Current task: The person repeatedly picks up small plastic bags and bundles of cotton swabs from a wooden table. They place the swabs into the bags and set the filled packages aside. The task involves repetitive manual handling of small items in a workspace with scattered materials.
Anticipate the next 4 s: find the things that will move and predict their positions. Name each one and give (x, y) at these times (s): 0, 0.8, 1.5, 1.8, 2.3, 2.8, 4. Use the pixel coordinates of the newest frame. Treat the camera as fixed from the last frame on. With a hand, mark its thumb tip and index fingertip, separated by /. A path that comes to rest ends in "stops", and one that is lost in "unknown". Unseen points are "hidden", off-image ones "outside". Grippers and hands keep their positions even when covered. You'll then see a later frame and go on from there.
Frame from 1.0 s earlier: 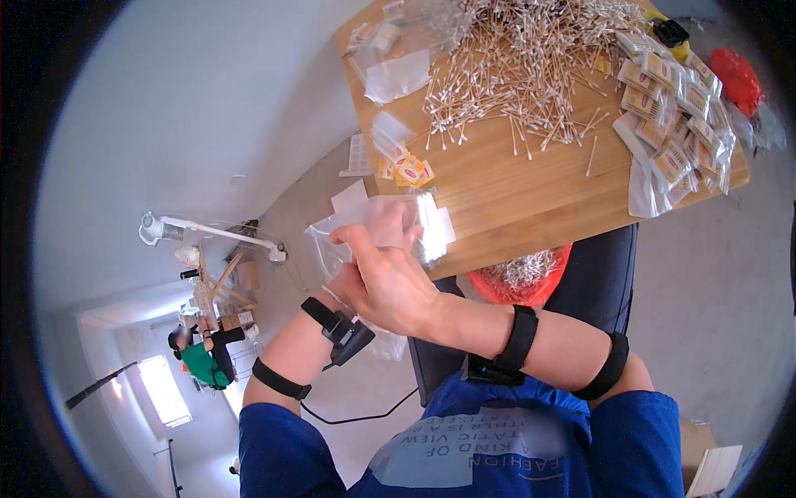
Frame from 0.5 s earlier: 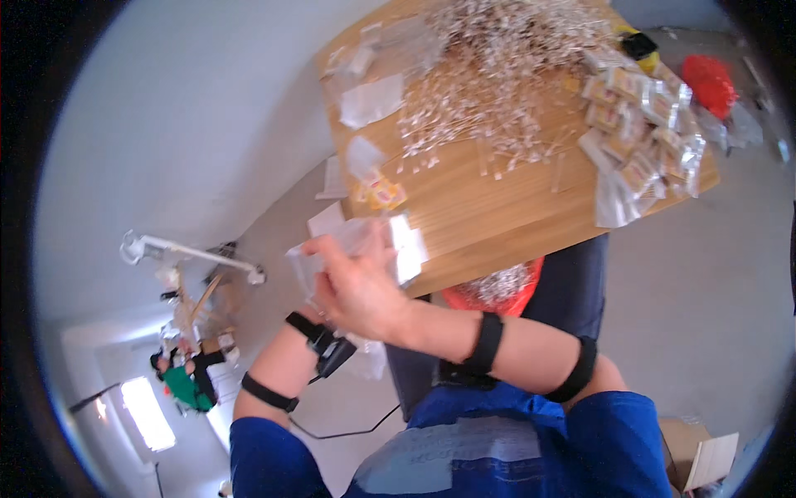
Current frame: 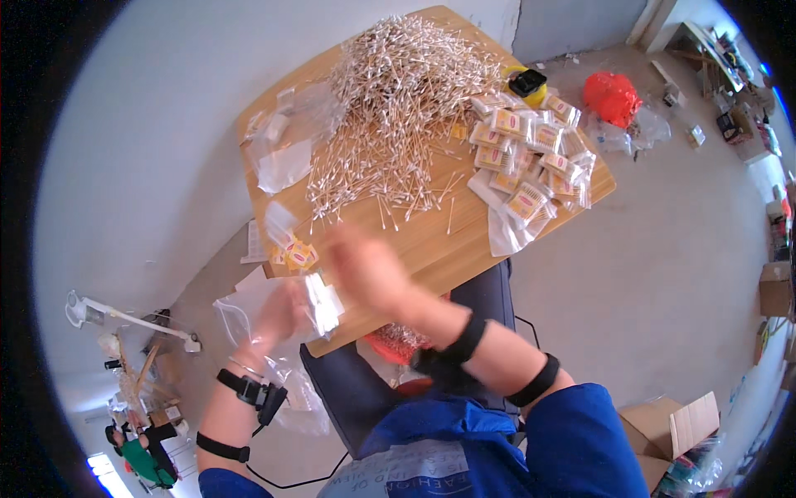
large clear zip bag: (264, 311) (264, 309) (273, 316) (273, 316) (273, 316) (273, 316) (276, 292)
cotton swab packet with yellow label: (526, 202) (474, 226) (453, 243) (456, 242) (409, 264) (385, 289) (392, 261)
flat clear plastic bag: (504, 228) (443, 225) (422, 241) stops
left hand: (313, 304)/(315, 282) (278, 370)/(273, 354) (399, 374)/(398, 352) (400, 370)/(400, 351) (395, 307)/(396, 299) (389, 295)/(373, 278) (228, 360)/(231, 354)
right hand: (336, 257)/(332, 240) (486, 229)/(516, 225) (471, 259)/(457, 208) (471, 255)/(458, 219) (410, 279)/(435, 254) (408, 269)/(365, 262) (396, 284)/(401, 258)

